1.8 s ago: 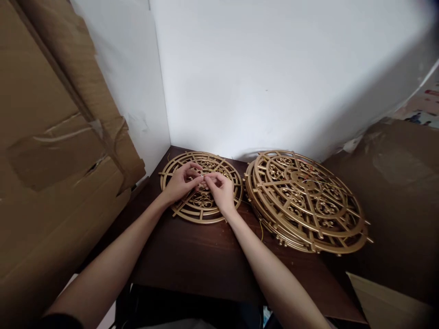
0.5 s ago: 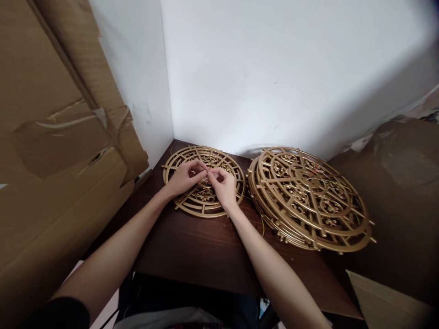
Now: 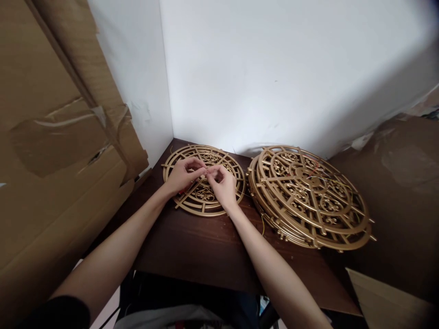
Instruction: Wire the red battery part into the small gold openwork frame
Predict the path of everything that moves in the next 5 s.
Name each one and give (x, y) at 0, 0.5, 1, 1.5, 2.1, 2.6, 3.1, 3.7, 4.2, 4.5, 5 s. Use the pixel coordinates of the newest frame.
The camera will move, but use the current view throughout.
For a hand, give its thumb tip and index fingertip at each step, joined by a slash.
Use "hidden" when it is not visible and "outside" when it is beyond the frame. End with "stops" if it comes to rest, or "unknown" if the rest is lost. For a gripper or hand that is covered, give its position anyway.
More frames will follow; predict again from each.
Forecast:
red cylindrical battery: (185, 192) (189, 190) (204, 172) (203, 175) (202, 174) (201, 175) (200, 176) (200, 175) (199, 168) (195, 173) (192, 182)
left hand: (208, 170)/(205, 169) (207, 170)/(205, 169) (214, 160)/(213, 161) (210, 160)/(210, 161) (206, 156)/(205, 157) (205, 156)/(205, 158) (205, 156)/(203, 157) (204, 155)/(203, 156) (205, 152)/(201, 153) (215, 156)/(211, 157) (214, 165)/(214, 164)
right hand: (208, 175)/(207, 172) (207, 175)/(203, 177) (202, 182)/(202, 186) (200, 184)/(205, 190) (199, 180)/(205, 187) (198, 182)/(203, 186) (198, 181)/(204, 187) (198, 180)/(203, 186) (207, 176)/(206, 180) (219, 169)/(217, 171) (218, 167)/(216, 171)

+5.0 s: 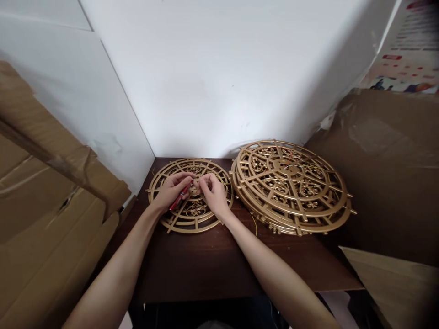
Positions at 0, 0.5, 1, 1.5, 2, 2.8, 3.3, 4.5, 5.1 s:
left hand: (194, 178)/(197, 176) (194, 182)/(193, 181) (196, 185)/(197, 186) (192, 182)/(193, 180) (198, 184)/(199, 185) (197, 181)/(198, 182) (193, 177)/(191, 180) (195, 186)/(195, 188) (194, 186)/(195, 188)
right hand: (200, 179)/(200, 182) (202, 182)/(200, 181) (199, 183)/(198, 183) (203, 183)/(201, 181) (202, 183)/(199, 182) (199, 185)/(195, 183) (199, 184)/(198, 186) (202, 186)/(194, 180) (201, 188)/(193, 182)

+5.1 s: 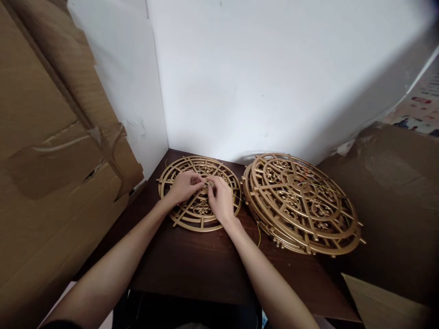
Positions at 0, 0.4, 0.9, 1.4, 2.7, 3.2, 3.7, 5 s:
red cylindrical battery: hidden hidden hidden (181, 202) (179, 201) (176, 190) (170, 186) (190, 189)
left hand: (204, 183)/(204, 185) (202, 182)/(203, 184) (204, 181)/(203, 183) (206, 182)/(205, 184) (205, 182)/(205, 184) (194, 161)/(195, 162) (181, 152)/(181, 153) (212, 179)/(214, 179)
right hand: (211, 187)/(204, 179) (211, 188)/(203, 179) (210, 191)/(204, 176) (209, 188)/(204, 181) (213, 185)/(207, 186) (213, 184)/(207, 186) (201, 199)/(187, 193) (209, 183)/(205, 182)

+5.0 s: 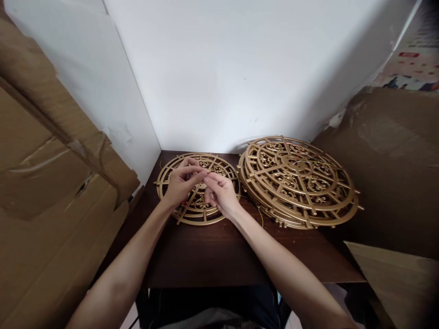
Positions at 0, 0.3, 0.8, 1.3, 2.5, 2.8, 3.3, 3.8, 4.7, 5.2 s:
red cylindrical battery: (187, 187) (187, 188) (191, 178) hidden (194, 179) (193, 179) (193, 179) (194, 181) (189, 200) (198, 183)
left hand: (207, 174)/(209, 174) (206, 173)/(206, 174) (207, 174)/(205, 174) (205, 171)/(205, 172) (208, 176)/(205, 177) (208, 175)/(205, 176) (206, 174)/(203, 177) (208, 177)/(205, 179) (205, 170)/(201, 172) (200, 180)/(193, 163)
right hand: (204, 178)/(200, 178) (206, 177)/(205, 179) (206, 176)/(208, 177) (209, 175)/(210, 177) (212, 173)/(211, 176) (209, 174)/(210, 176) (212, 172)/(212, 176) (216, 171)/(216, 172) (211, 173)/(211, 175) (216, 171)/(215, 173)

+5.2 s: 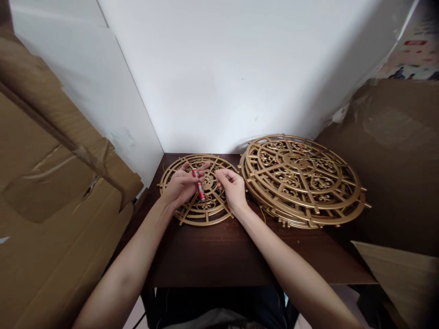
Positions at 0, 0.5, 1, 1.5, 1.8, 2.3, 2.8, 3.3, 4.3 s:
red cylindrical battery: (198, 184) (204, 187) (204, 189) stops
left hand: (200, 181)/(193, 164) (212, 175)/(207, 173) (211, 175)/(207, 170) (212, 177)/(211, 173) stops

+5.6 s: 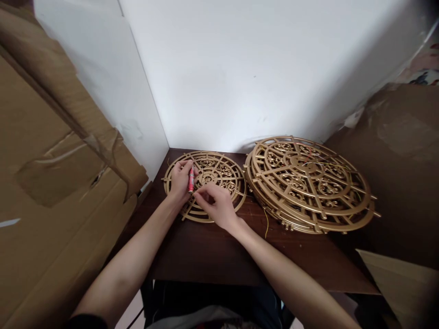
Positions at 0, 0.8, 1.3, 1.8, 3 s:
red cylindrical battery: (191, 180) (194, 182) (194, 183) hidden (192, 194)
right hand: (196, 195)/(195, 199) (198, 194)/(199, 198) (199, 195)/(201, 198) (198, 196)/(201, 197) (228, 167)/(223, 164)

